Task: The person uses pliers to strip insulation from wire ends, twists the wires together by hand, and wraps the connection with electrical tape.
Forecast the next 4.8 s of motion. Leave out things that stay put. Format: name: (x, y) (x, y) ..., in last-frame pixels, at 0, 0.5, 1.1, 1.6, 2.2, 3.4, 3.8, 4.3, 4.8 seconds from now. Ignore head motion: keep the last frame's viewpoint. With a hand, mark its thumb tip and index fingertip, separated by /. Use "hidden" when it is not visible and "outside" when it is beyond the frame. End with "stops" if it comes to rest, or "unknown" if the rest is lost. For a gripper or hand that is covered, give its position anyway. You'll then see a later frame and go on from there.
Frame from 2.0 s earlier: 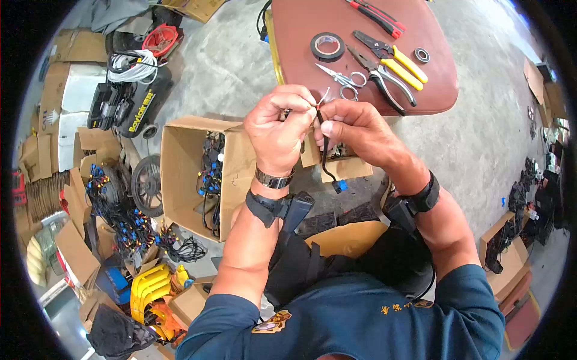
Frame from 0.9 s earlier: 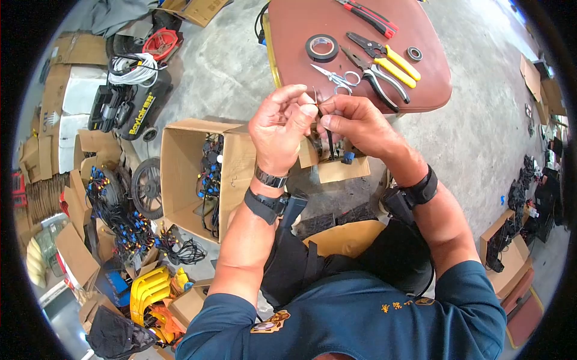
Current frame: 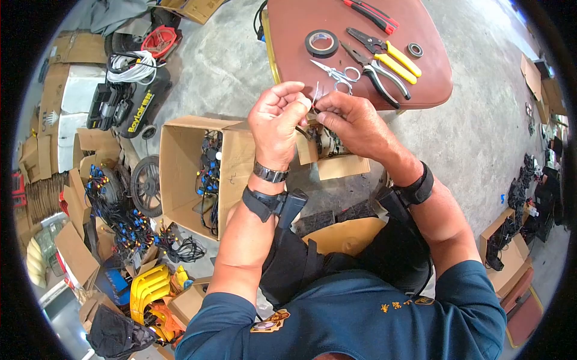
black spliced cable with blue connector: (315, 111) (319, 111) (324, 118) (326, 116) (325, 131) (325, 133) (328, 137) stops
left hand: (303, 101)/(300, 86) (310, 111)/(306, 89) (314, 120)/(321, 96) (316, 133)/(309, 92) (311, 123)/(325, 108) (302, 123)/(306, 118) (319, 138)/(327, 150) (324, 149)/(328, 153) (325, 146)/(326, 148)
right hand: (322, 118)/(321, 113) (326, 116)/(323, 111) (333, 127)/(330, 130) (335, 125)/(329, 127) (335, 132)/(328, 129) (339, 138)/(335, 134) (341, 141)/(334, 136) stops

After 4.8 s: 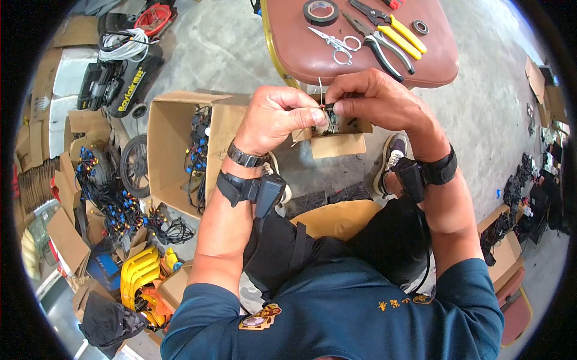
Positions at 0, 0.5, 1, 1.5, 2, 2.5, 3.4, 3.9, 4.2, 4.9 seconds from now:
black spliced cable with blue connector: (326, 107) (326, 100) (328, 94) (327, 97) (319, 84) (312, 94) (312, 83) (309, 89) (314, 84) (315, 86)
left hand: (320, 112)/(321, 116) (317, 103)/(325, 117) (311, 92)/(320, 111) (308, 107)/(316, 118) (286, 98)/(300, 81) (300, 100)/(295, 94) (302, 90)/(299, 85) (305, 97)/(303, 90) (308, 94)/(304, 83) (302, 94)/(296, 84)
right hand: (339, 112)/(331, 108) (339, 103)/(330, 97) (340, 98)/(331, 93) (340, 100)/(331, 96) (332, 94)/(329, 92) (322, 105)/(320, 101) (314, 91)/(313, 80) (318, 93)/(318, 89) (319, 92)/(318, 83) (315, 96)/(310, 83)

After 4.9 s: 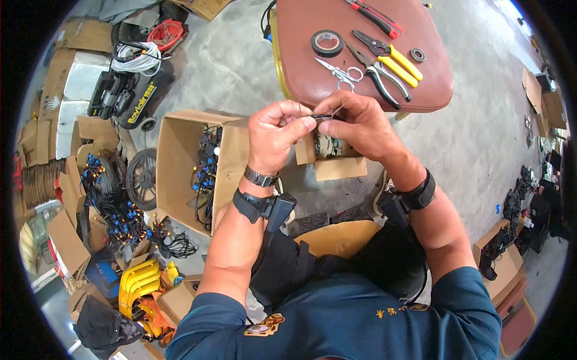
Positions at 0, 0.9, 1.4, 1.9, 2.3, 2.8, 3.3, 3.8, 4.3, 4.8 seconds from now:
black spliced cable with blue connector: (321, 116) (311, 119) (316, 122) (320, 125) (324, 136) (325, 142) (326, 151) (328, 141) (328, 136) (323, 131)
left hand: (310, 123)/(305, 114) (286, 110)/(286, 108) (285, 117)/(299, 114) (292, 131)/(305, 127) (300, 135)/(308, 137) (299, 136)/(307, 135) (313, 143)/(311, 140) (321, 144)/(318, 138) (323, 140)/(322, 137) (319, 133)/(319, 132)
right hand: (321, 125)/(317, 113) (329, 123)/(320, 117) (333, 114)/(325, 113) (333, 115)/(327, 112) (339, 130)/(335, 126) (341, 140)/(335, 137) (337, 161)/(330, 147) (336, 148)/(332, 140) (333, 143)/(333, 136) (333, 129)/(330, 127)

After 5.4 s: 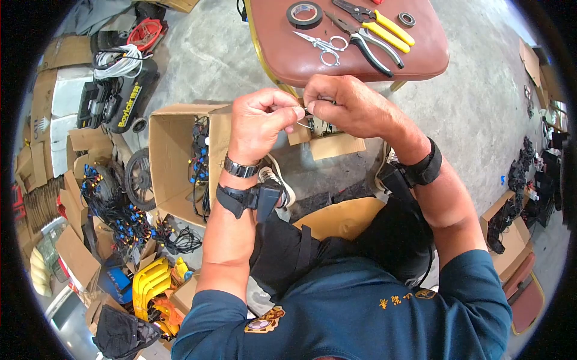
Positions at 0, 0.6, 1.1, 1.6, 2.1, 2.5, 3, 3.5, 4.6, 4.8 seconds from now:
black spliced cable with blue connector: (305, 110) (304, 150) (329, 197) (338, 192) (324, 206) (321, 205) (320, 205) (318, 203) (307, 210) (323, 212)
left hand: (299, 111)/(298, 110) (297, 162)/(298, 156) (323, 198)/(325, 197) (323, 190)/(325, 192) (309, 196)/(310, 197) (312, 200)/(313, 200) (311, 202)/(312, 203) (308, 200)/(312, 199) (315, 199)/(323, 182) (315, 201)/(321, 177)
right hand: (316, 107)/(315, 105) (326, 154)/(327, 143) (338, 194)/(336, 191) (360, 193)/(366, 184) (350, 215)/(347, 207) (332, 193)/(326, 183) (328, 199)/(325, 198) (331, 199)/(329, 198) (314, 211)/(315, 206) (333, 187)/(327, 185)

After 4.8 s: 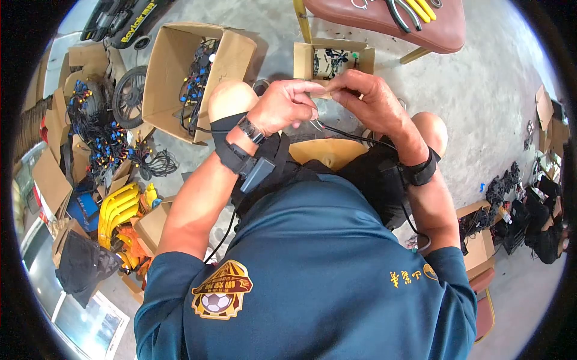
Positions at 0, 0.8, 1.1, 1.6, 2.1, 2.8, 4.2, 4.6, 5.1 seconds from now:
black spliced cable with blue connector: (319, 123) (314, 121) (315, 119) (318, 110) (320, 126) (320, 131) (332, 122) stops
left hand: (314, 113)/(323, 94) (306, 109)/(323, 91) (309, 101)/(322, 89) (310, 106)/(320, 85) (308, 120)/(321, 91) (306, 127)/(323, 101) (314, 123)/(315, 122) (312, 129)/(315, 123) (312, 128)/(313, 120)
right hand: (336, 98)/(331, 94) (326, 122)/(317, 118) (326, 118)/(322, 115) (323, 106)/(332, 105) (345, 118)/(323, 109) (338, 133)/(332, 126) (361, 136)/(366, 131) (363, 135)/(363, 133) (359, 132)/(358, 135)

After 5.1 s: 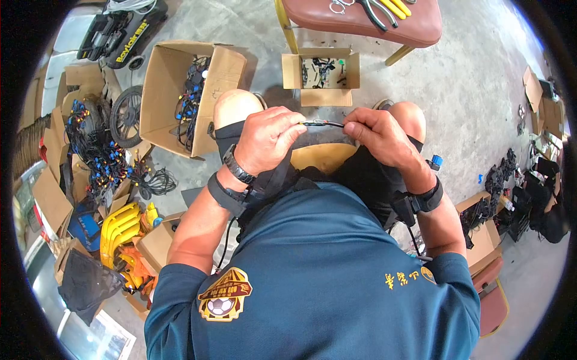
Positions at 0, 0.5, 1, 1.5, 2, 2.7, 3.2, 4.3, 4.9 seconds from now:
black spliced cable with blue connector: (319, 123) (313, 122) (277, 115) (279, 119) (278, 114) (242, 75) (258, 79) (270, 79) (273, 77)
gray and black handled long-nose pliers: (372, 5) (372, 5) (372, 5) (372, 5) (372, 5) (377, 37) (322, 81) (333, 44) (333, 45)
left hand: (301, 128)/(302, 120) (303, 154)/(305, 153) (289, 124)/(278, 115) (287, 127)/(276, 111) (281, 120)/(273, 98) (242, 84)/(237, 56) (259, 88)/(254, 53) (273, 89)/(272, 55) (277, 92)/(278, 51)
right hand: (347, 127)/(346, 131) (342, 132)/(344, 131) (302, 133)/(306, 128) (317, 130)/(322, 127) (386, 34)/(389, 23) (379, 57)/(369, 37) (320, 99)/(308, 94) (387, 45)/(364, 5) (383, 46)/(362, 8)

